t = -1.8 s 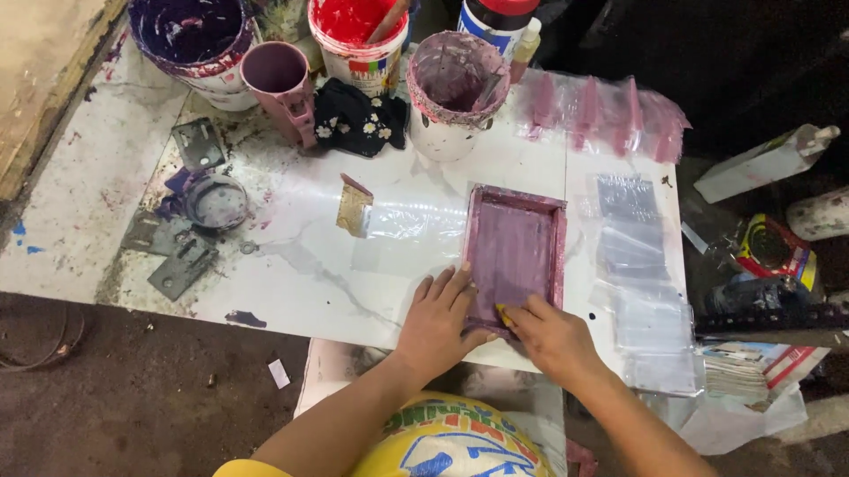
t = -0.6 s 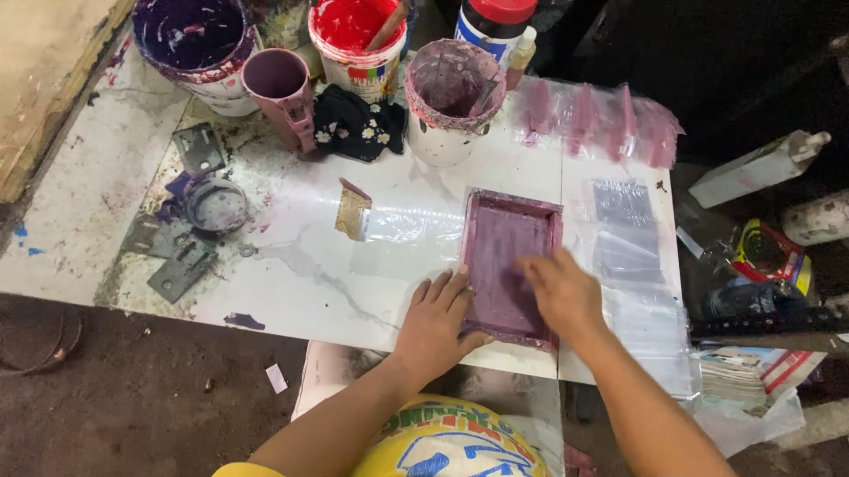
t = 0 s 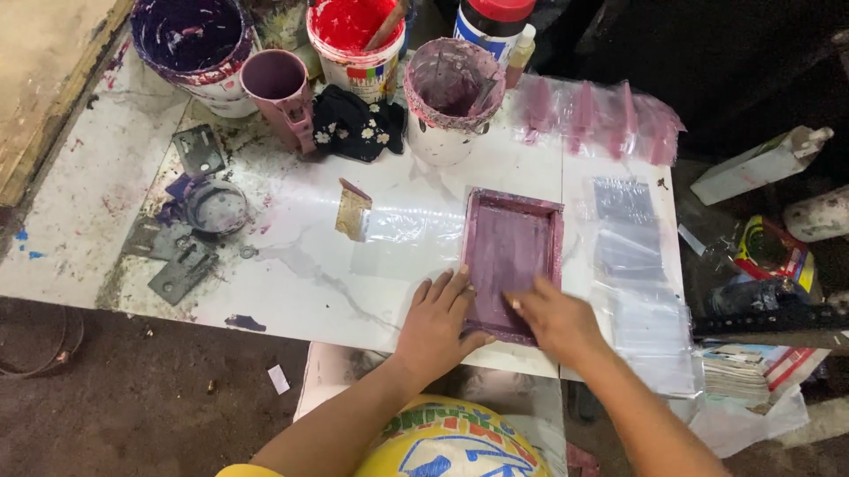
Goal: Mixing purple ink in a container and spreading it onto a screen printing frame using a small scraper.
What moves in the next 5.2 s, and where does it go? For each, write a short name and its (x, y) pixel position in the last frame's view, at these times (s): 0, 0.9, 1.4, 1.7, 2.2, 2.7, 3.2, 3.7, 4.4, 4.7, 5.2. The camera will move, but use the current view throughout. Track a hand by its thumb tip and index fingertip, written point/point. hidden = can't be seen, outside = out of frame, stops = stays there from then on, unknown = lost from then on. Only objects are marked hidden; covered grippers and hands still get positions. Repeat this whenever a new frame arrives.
small yellow scraper: (513, 303) (490, 267) (519, 279) (523, 223) (511, 311) (524, 237) (519, 281) (513, 252) (531, 227) (524, 269) (517, 235)
right hand: (519, 304)/(515, 299) (495, 272)/(491, 268) (527, 280)/(522, 273) (521, 224)/(520, 220) (516, 315)/(512, 311) (526, 241)/(525, 236) (521, 283)/(522, 279) (516, 256)/(511, 251) (531, 231)/(532, 224) (525, 276)/(524, 269) (519, 237)/(518, 233)

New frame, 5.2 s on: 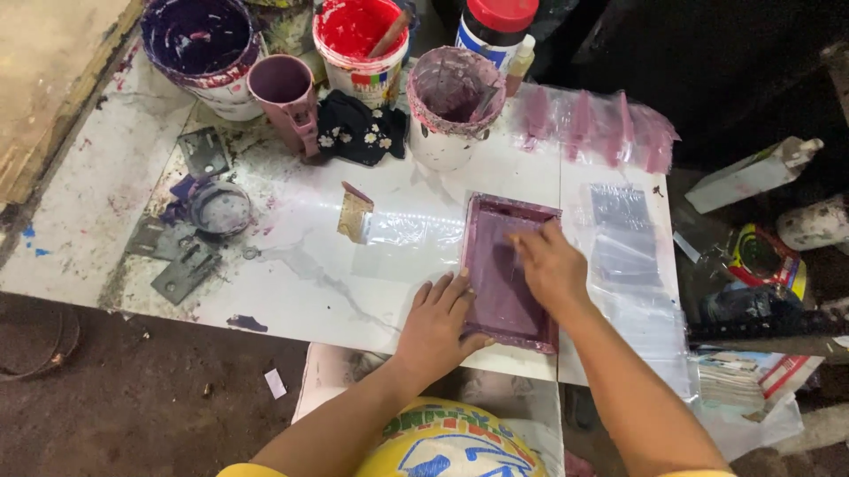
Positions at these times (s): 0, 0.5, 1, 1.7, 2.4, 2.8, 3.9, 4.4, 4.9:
small yellow scraper: (515, 241) (489, 265) (518, 254) (504, 310) (512, 287) (520, 267) (528, 241) (514, 297) (510, 253)
right hand: (516, 243)/(516, 238) (490, 267)/(488, 267) (525, 258)/(519, 252) (510, 317)/(503, 312) (514, 296)/(509, 291) (521, 269)/(521, 264) (528, 243)/(529, 239) (514, 305)/(513, 296) (510, 259)/(508, 251)

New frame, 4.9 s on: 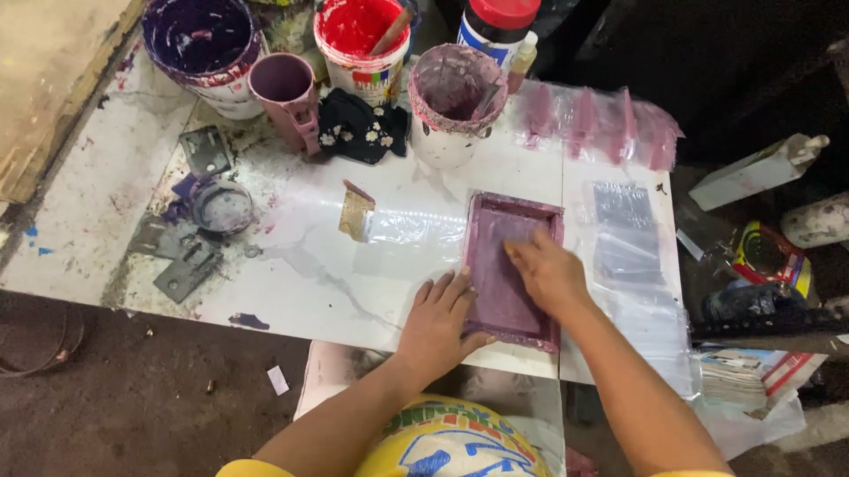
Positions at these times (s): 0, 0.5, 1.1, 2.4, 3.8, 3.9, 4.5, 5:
small yellow scraper: (512, 250) (503, 321) (500, 235) (504, 300) (530, 276) (524, 292) (514, 222) (502, 297)
right hand: (512, 257)/(510, 249) (512, 333)/(501, 313) (498, 239)/(497, 234) (509, 309)/(509, 308) (527, 278)/(530, 277) (523, 296)/(524, 291) (515, 226)/(516, 226) (511, 307)/(507, 303)

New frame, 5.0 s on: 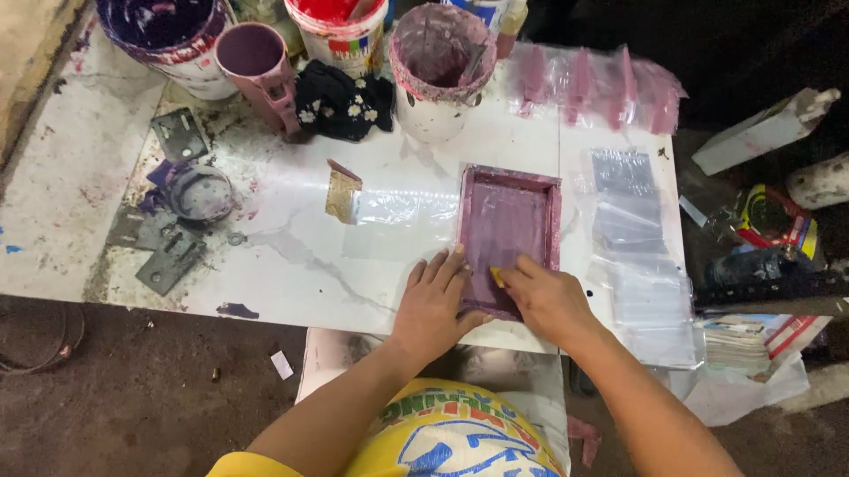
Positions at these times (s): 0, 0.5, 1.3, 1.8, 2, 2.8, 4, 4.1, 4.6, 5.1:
small yellow scraper: (497, 276) (497, 305) (515, 211) (506, 218) (506, 218) (493, 273) (521, 300) (528, 299) (526, 233) (525, 200)
left hand: (490, 318)/(467, 271) (493, 316)/(468, 268) (486, 304)/(470, 270) (486, 298)/(469, 264) (484, 307)/(469, 267) (486, 311)/(472, 242) (481, 306)/(473, 244) stops
right hand: (507, 285)/(503, 281) (506, 311)/(504, 311) (515, 216)/(517, 214) (507, 228)/(505, 224) (509, 223)/(506, 223) (501, 278)/(500, 281) (535, 308)/(547, 307) (543, 309)/(554, 306) (530, 237)/(531, 234) (530, 207)/(528, 199)

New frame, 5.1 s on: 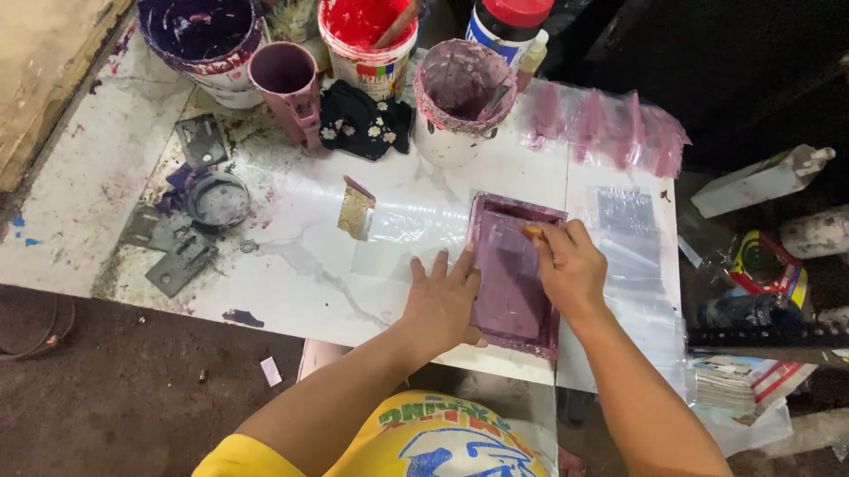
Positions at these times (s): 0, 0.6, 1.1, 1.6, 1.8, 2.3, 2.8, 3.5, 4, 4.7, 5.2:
small yellow scraper: (532, 232) (524, 225) (534, 219) (517, 244) (541, 219) (515, 215) (526, 232) (529, 235) (541, 238) (520, 277) (510, 275)
right hand: (536, 239)/(535, 232) (527, 230)/(525, 227) (538, 221)/(540, 220) (519, 249)/(516, 246) (547, 225)/(547, 220) (521, 220)/(520, 216) (524, 237)/(525, 233) (532, 239)/(530, 236) (540, 245)/(542, 241) (518, 281)/(515, 276) (518, 282)/(511, 280)

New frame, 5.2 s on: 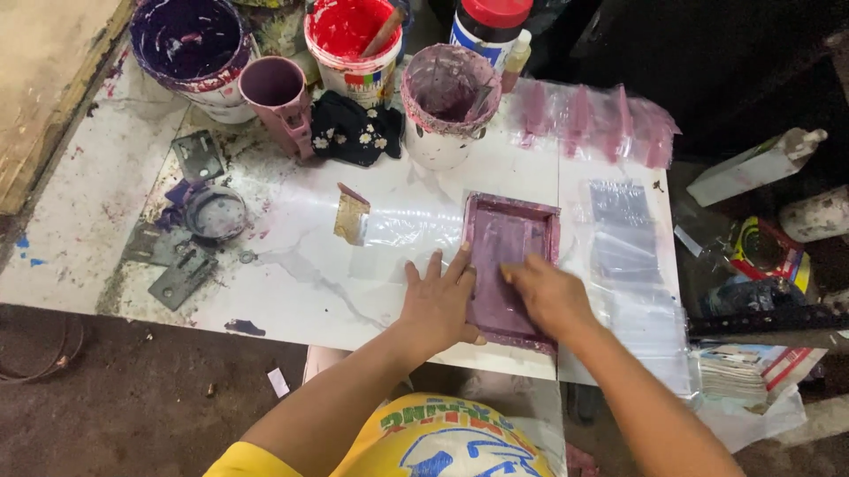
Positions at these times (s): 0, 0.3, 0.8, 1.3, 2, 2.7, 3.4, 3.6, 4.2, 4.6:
small yellow scraper: (508, 272) (507, 321) (509, 233) (509, 326) (518, 331) stops
left hand: (480, 339)/(472, 271) (484, 342)/(471, 273) (485, 336)/(475, 270) (484, 338)/(472, 268) (481, 299)/(477, 270) (432, 291)/(411, 242) (419, 276)/(413, 243) (413, 274)/(413, 245) stops
right hand: (515, 278)/(509, 276) (518, 329)/(507, 316) (511, 241)/(508, 238) (509, 342)/(505, 326) (564, 341)/(568, 317) (557, 322)/(565, 305) (546, 325)/(563, 311) (547, 325)/(560, 310) (550, 323)/(557, 306) (556, 319)/(562, 306)

